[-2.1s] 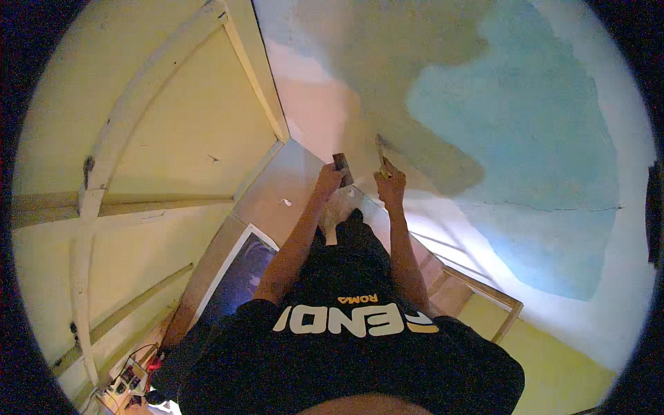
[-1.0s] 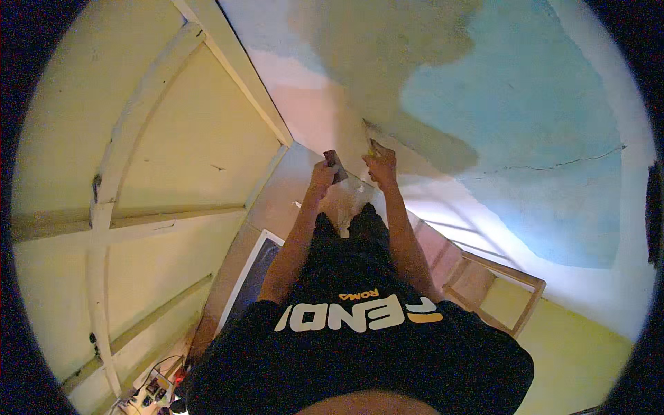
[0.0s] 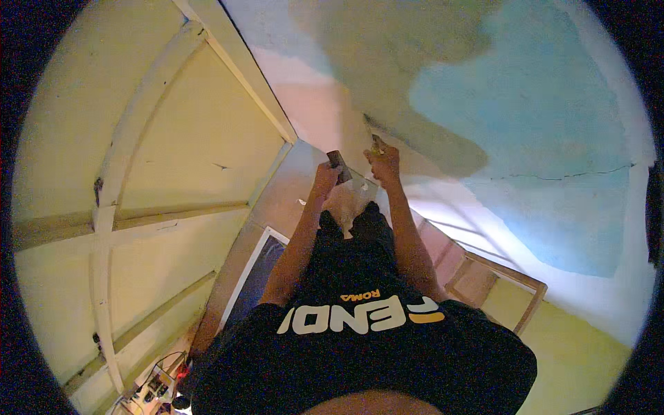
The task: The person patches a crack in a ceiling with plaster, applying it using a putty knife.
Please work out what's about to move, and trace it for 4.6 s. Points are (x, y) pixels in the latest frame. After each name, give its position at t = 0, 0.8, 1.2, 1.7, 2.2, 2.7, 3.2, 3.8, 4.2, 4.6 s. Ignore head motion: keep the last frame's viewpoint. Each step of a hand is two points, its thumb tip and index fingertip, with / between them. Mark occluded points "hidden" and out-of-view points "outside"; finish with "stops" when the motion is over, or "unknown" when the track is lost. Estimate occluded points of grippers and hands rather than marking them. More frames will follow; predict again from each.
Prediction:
dark wide plaster scraper: (339, 167) (343, 169) (334, 171) (333, 165) (335, 163) (336, 165) (331, 167) (335, 155) (340, 148) (347, 157)
left hand: (343, 167)/(344, 168) (347, 170)/(348, 170) (338, 169)/(341, 170) (336, 165)/(338, 167) (338, 162)/(340, 162) (340, 164)/(341, 167) (339, 165)/(341, 166) (340, 158)/(342, 160) (343, 153)/(344, 156) (346, 161)/(348, 163)

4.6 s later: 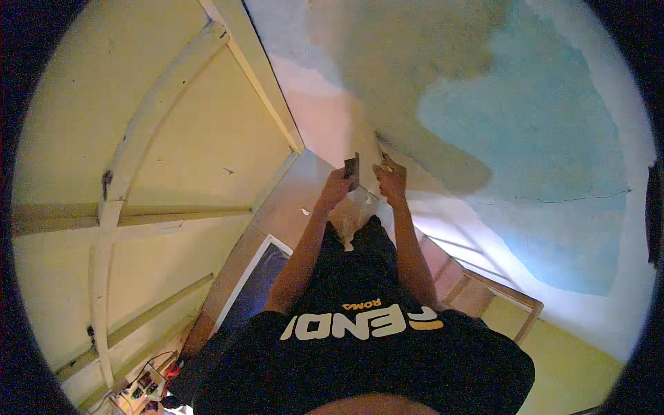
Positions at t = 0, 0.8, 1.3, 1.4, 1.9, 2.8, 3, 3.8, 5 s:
yellow-handled putty knife: (382, 159) (391, 159) (383, 154) (380, 156) (383, 158) (373, 155) (380, 155) (382, 153) (416, 202)
dark wide plaster scraper: (353, 171) (352, 176) (343, 178) (340, 179) (341, 180) (339, 180) (341, 179) (352, 171) (371, 137)
left hand: (352, 175)/(354, 177) (349, 182)/(351, 182) (346, 183)/(347, 183) (343, 182)/(344, 182) (342, 183)/(344, 183) (344, 182)/(346, 183) (343, 184)/(345, 184) (351, 173)/(354, 173) (382, 142)/(378, 139)
right hand: (373, 166)/(379, 151) (380, 168)/(387, 152) (377, 166)/(385, 152) (373, 165)/(381, 152) (374, 166)/(382, 154) (371, 166)/(380, 152) (372, 164)/(380, 152) (370, 160)/(378, 148) (411, 189)/(408, 193)

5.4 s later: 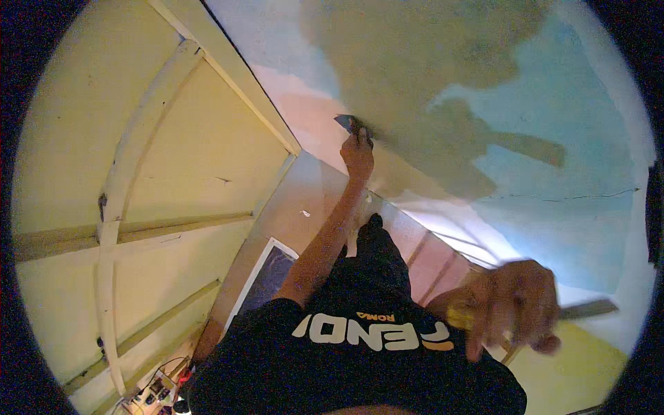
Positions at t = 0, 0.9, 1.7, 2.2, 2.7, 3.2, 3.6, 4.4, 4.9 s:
yellow-handled putty knife: (550, 313) (582, 388) outside outside outside (582, 346) (550, 356) (567, 402) (461, 259)
dark wide plaster scraper: (353, 128) (356, 131) (358, 128) (359, 126) (363, 127) (366, 133) (361, 130) (366, 128) (370, 125)
left hand: (366, 129)/(370, 142) (363, 133)/(367, 145) (369, 130)/(373, 142) (368, 125)/(371, 139) (375, 130)/(378, 140) (377, 138)/(376, 152) (371, 135)/(369, 148) (377, 133)/(377, 146) (385, 132)/(385, 145)
right hand: (560, 338)/(528, 346) (599, 338)/(585, 344) (569, 391)/(546, 399) (583, 383)/(564, 392) (573, 396)/(552, 404) (585, 378)/(552, 387) (530, 414)/(502, 409) outside (425, 312)/(398, 263)

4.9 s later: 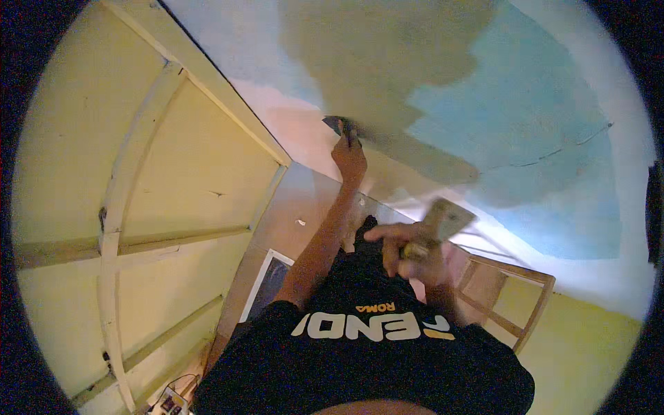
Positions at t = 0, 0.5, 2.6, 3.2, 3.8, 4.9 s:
yellow-handled putty knife: (433, 232) (382, 188) (350, 158) (344, 156) (350, 147) (341, 150)
dark wide plaster scraper: (339, 127) (328, 130) (319, 194) (317, 194) (327, 192) (329, 195)
left hand: (354, 131)/(357, 144) (338, 136)/(338, 145) (321, 189)/(326, 196) (321, 191)/(324, 196) (326, 190)/(329, 199) (329, 190)/(334, 199)
right hand: (404, 290)/(371, 246) (376, 194)/(373, 185) (348, 156)/(348, 153) (345, 156)/(346, 152) (346, 155)/(345, 148) (344, 152)/(343, 147)

